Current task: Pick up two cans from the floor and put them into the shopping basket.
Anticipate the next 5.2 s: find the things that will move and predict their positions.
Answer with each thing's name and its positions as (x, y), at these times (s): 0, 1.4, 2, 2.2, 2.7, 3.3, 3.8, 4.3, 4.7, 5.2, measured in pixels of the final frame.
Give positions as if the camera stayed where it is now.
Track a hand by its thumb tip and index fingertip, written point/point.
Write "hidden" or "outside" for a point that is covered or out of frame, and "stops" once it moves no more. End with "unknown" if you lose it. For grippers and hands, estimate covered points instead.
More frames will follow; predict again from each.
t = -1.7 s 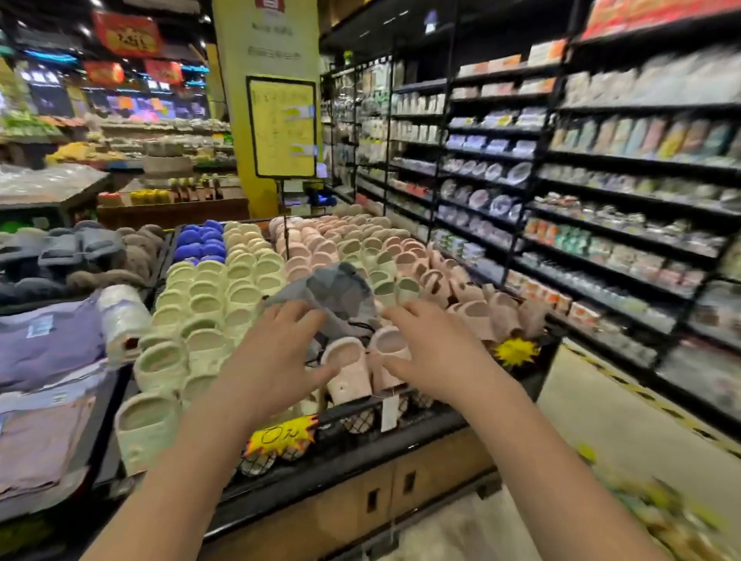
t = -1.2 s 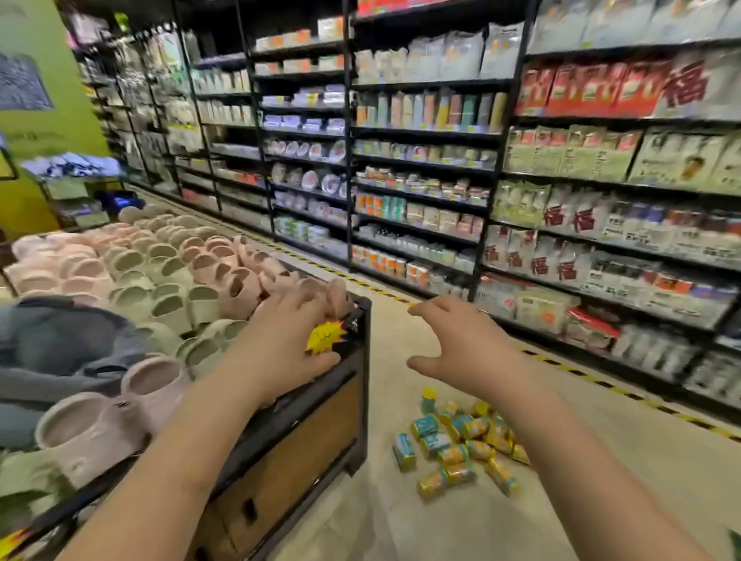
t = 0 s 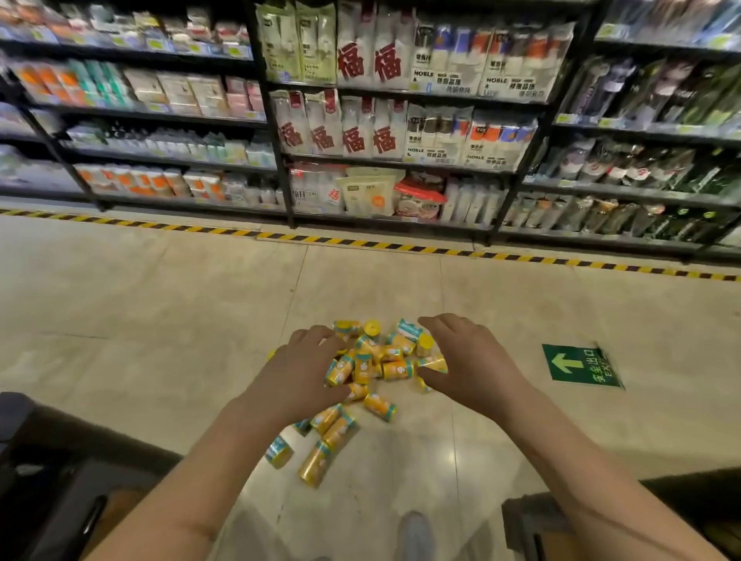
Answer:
orange can with yellow top and teal band: (339, 431) (348, 422) (341, 417) (334, 415) (336, 393) (337, 268) (294, 102) (195, 111) (66, 365) hidden
orange can with yellow top and teal base: (379, 406) (378, 404) (376, 404) (374, 404) (375, 391) (395, 276) (389, 124) (310, 98) (195, 259) hidden
left hand: (352, 386)/(349, 340) (353, 430)/(345, 410) (348, 425)/(338, 408) (344, 421)/(332, 403) (346, 399)/(332, 381) (346, 282)/(332, 248) (317, 96)/(286, 34) (214, 83)/(161, 9) (110, 340)/outside unknown
right hand: (419, 369)/(418, 318) (380, 406)/(380, 390) (375, 409)/(378, 392) (369, 413)/(375, 395) (369, 398)/(373, 379) (385, 292)/(396, 258) (371, 122)/(400, 61) (288, 94)/outside (173, 294)/(126, 178) unknown

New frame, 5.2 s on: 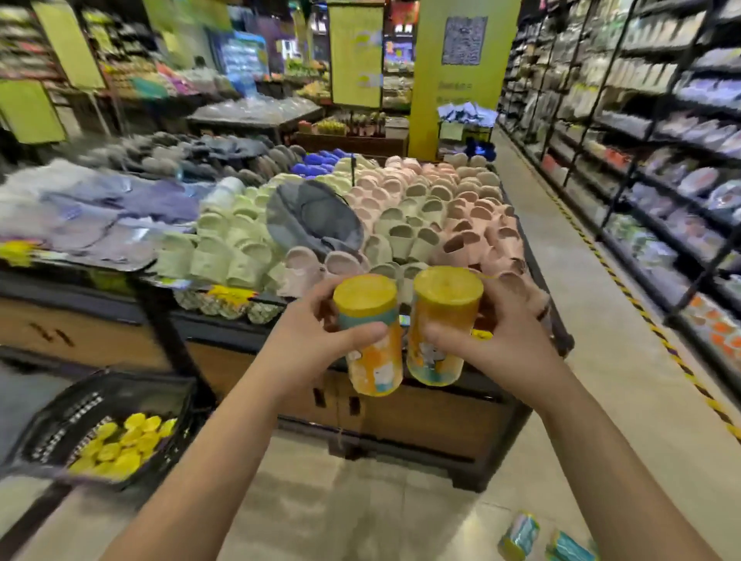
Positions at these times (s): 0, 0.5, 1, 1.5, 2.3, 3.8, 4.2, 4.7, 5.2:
orange can with yellow top and teal band: (370, 334) (0, 369) outside outside (3, 413) (40, 449) (28, 444) (36, 445) (36, 445)
orange can with yellow top and teal base: (442, 325) (92, 336) outside outside (44, 382) (56, 438) (53, 436) (45, 421) (45, 421)
left hand: (385, 331)/(369, 280) (27, 362)/(6, 322) outside outside (20, 410)/outside (39, 458)/(29, 446) (30, 443)/(15, 437) outside outside
right hand: (425, 326)/(444, 273) (86, 353)/(111, 304) outside outside (54, 389)/(39, 376) (65, 442)/(54, 429) (56, 441)/(55, 425) (25, 334)/(9, 325) (27, 210)/(21, 195)

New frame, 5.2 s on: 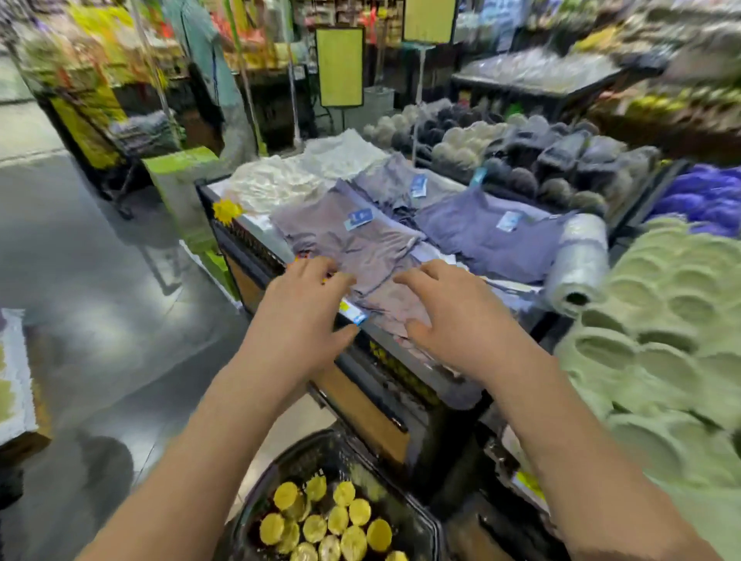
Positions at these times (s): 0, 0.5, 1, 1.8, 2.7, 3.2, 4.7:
left hand: (354, 331)/(349, 281) (514, 391)/(539, 321) unknown
right hand: (405, 319)/(398, 276) (634, 421)/(671, 345) unknown

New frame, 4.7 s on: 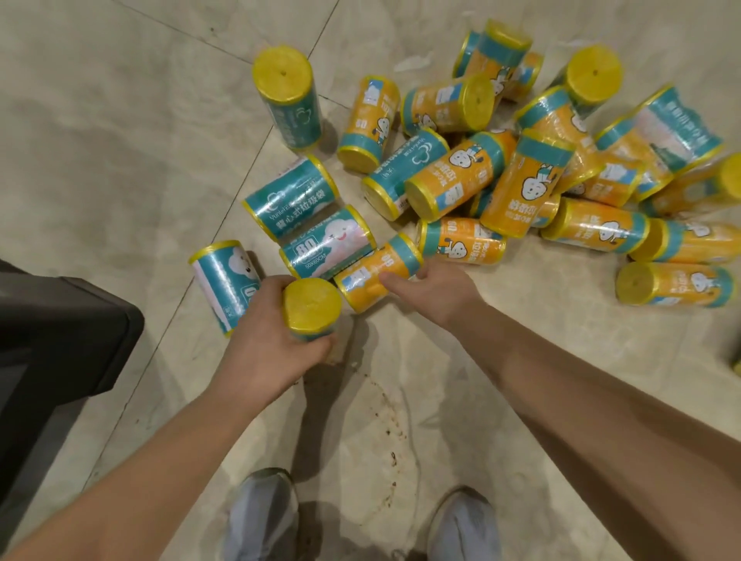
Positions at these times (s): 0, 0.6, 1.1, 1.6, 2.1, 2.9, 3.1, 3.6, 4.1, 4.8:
orange can with yellow top and teal band: (311, 312) (266, 277) hidden hidden hidden hidden hidden hidden hidden hidden
orange can with yellow top and teal band: (377, 273) (395, 274) hidden hidden hidden hidden hidden hidden hidden hidden
left hand: (331, 339)/(303, 287) (303, 303)/(251, 239) unknown
right hand: (379, 272)/(407, 277) (376, 257)/(414, 244) unknown

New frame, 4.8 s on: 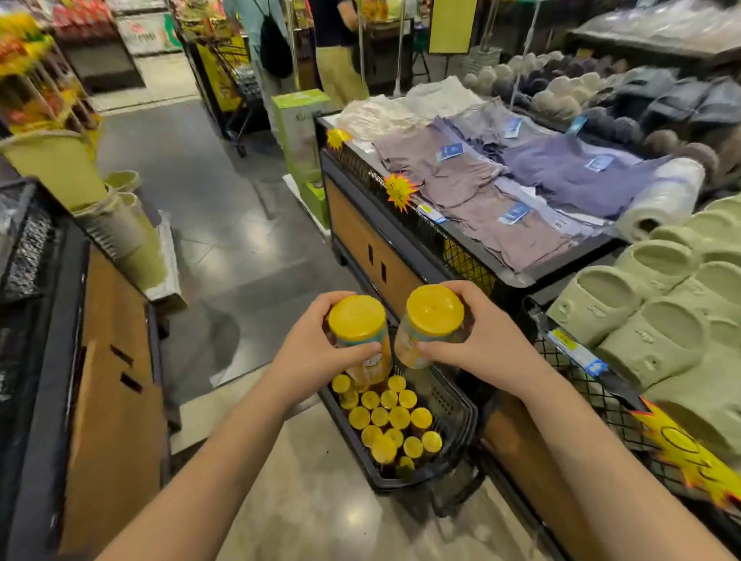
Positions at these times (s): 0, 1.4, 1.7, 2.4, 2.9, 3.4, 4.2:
orange can with yellow top and teal band: (361, 340) (377, 350) (376, 359) (374, 359) (372, 351) (377, 327) hidden
orange can with yellow top and teal band: (427, 326) (397, 357) (397, 364) (395, 366) (395, 368) (394, 329) hidden
left hand: (383, 348)/(358, 294) (379, 359)/(380, 340) (375, 364)/(378, 348) (370, 366)/(375, 345) (373, 358)/(374, 338) (380, 327)/(384, 303) (524, 157)/(543, 112)
right hand: (416, 350)/(430, 293) (391, 366)/(401, 347) (390, 374)/(400, 354) (389, 373)/(402, 356) (389, 372)/(405, 357) (396, 322)/(401, 305) (558, 168)/(587, 127)

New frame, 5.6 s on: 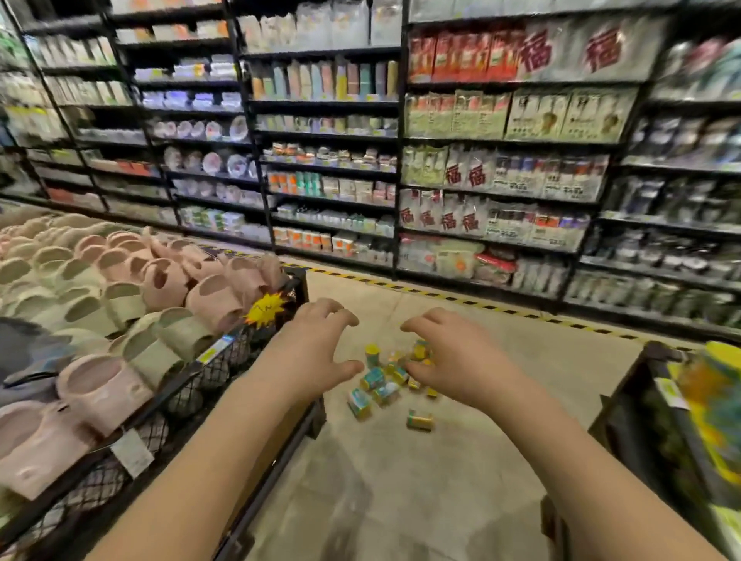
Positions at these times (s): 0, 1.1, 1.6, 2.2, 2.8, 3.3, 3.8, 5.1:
orange can with yellow top and teal base: (420, 421) (420, 421) (420, 421) (420, 421) (426, 422) (418, 388) (411, 369) (440, 149)
orange can with yellow top and teal band: hidden (436, 384) (436, 384) (436, 384) (436, 384) (436, 384) (437, 378) (476, 152)
left hand: (367, 362)/(360, 316) (439, 264)/(439, 252) (454, 280)/(450, 276) (432, 364)/(428, 361) (425, 423)/(426, 414) (424, 393)/(417, 382) (419, 373)/(409, 364) (446, 150)/(439, 142)
right hand: (399, 363)/(399, 325) (463, 259)/(466, 251) (474, 272)/(473, 265) (449, 350)/(450, 347) (437, 383)/(436, 378) (433, 380)/(443, 380) (429, 373)/(438, 371) (468, 151)/(475, 141)

